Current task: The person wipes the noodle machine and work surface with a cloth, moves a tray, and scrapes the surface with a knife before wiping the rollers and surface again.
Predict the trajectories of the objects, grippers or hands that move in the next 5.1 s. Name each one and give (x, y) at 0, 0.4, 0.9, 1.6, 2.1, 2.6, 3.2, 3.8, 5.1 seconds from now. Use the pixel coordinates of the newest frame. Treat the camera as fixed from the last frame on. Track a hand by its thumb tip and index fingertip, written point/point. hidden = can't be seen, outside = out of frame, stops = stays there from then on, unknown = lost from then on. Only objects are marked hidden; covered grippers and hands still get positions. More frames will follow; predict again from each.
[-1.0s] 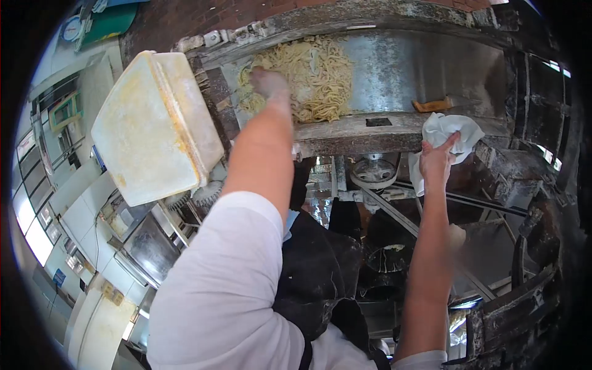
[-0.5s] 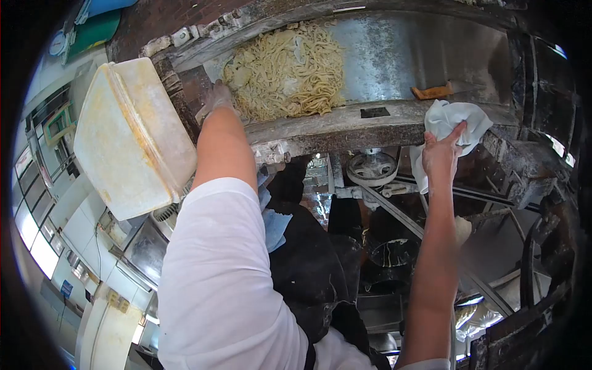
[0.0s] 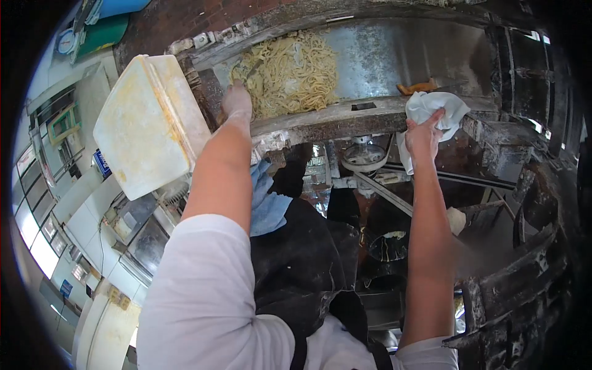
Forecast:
white cloth: (435, 115) (437, 114) (436, 113) (436, 113) (436, 112) (425, 66) (340, 43) (357, 76) (465, 90)
wooden-handled knife: (250, 74) (283, 64) (290, 91) (437, 75) (419, 74) stops
left hand: (238, 85)/(238, 81) (273, 73)/(269, 68) (301, 87)/(296, 89) (422, 75)/(429, 69) (403, 35)/(415, 30) outside outside outside outside
right hand: (411, 117)/(445, 107) (411, 119)/(446, 110) (411, 119)/(446, 109) (412, 120)/(447, 111) (411, 120)/(446, 109) (411, 85)/(428, 67) (346, 41)/(347, 29) (343, 74)/(351, 67) (440, 115)/(453, 95)

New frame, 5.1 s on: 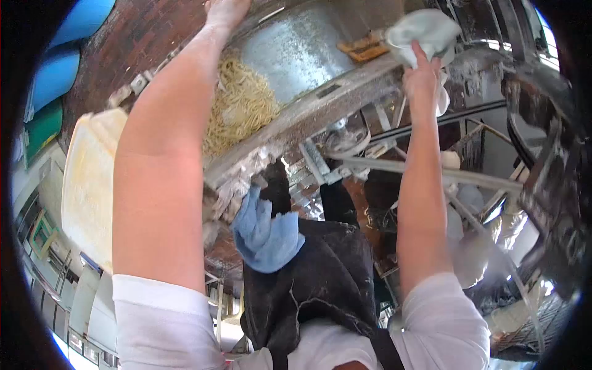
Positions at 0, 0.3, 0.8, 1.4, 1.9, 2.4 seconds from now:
white cloth: (423, 35) (294, 147) (361, 228) (385, 239) (368, 279) (338, 288)
left hand: outside outside (340, 242)/(329, 214) (346, 231)/(340, 223) (398, 230)/(390, 227) (379, 216)/(378, 205)
right hand: (409, 67)/(413, 43) (306, 173)/(295, 150) (376, 222)/(384, 208) (385, 251)/(391, 234) (368, 284)/(372, 279) (339, 293)/(342, 289)

